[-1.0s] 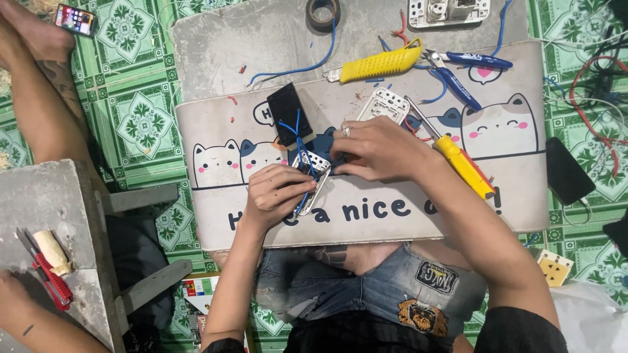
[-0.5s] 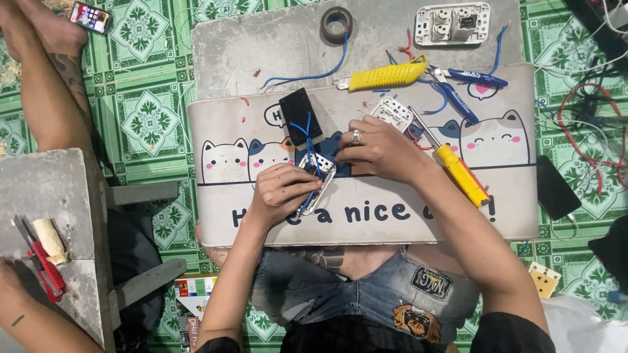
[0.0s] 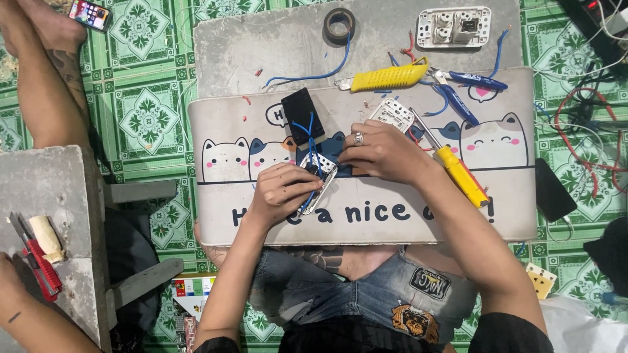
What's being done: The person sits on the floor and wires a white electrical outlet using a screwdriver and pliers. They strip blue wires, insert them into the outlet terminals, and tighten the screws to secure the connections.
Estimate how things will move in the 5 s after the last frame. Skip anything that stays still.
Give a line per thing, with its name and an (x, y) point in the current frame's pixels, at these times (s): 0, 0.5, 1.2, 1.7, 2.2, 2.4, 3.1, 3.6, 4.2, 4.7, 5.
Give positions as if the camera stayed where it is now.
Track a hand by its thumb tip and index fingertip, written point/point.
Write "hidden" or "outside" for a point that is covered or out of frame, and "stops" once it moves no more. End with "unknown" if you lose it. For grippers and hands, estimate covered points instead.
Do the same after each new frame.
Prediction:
right hand: (341, 161)/(344, 163) (344, 161)/(348, 162) (346, 165)/(351, 168) (343, 166)/(346, 166) (338, 169)/(339, 165) (344, 164)/(348, 169) (344, 166)/(341, 170) (344, 166)/(339, 169) (350, 171)/(342, 175) (342, 166)/(342, 172) (343, 166)/(341, 172)

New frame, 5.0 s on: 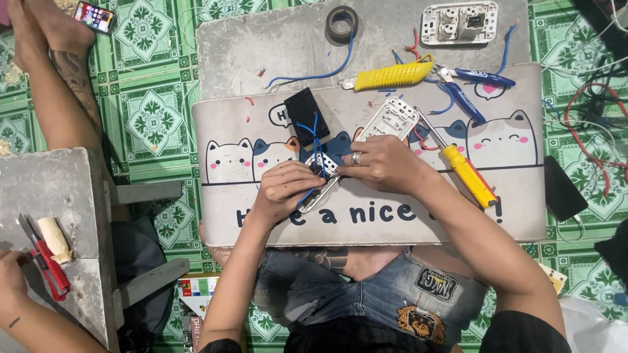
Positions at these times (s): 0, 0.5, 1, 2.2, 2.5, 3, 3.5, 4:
right hand: (347, 166)/(345, 172) (341, 167)/(344, 173) (350, 170)/(352, 177) (344, 174)/(340, 172) (337, 178)/(338, 173) (345, 176)/(336, 176) (337, 178)/(338, 180) (353, 173)/(347, 174)

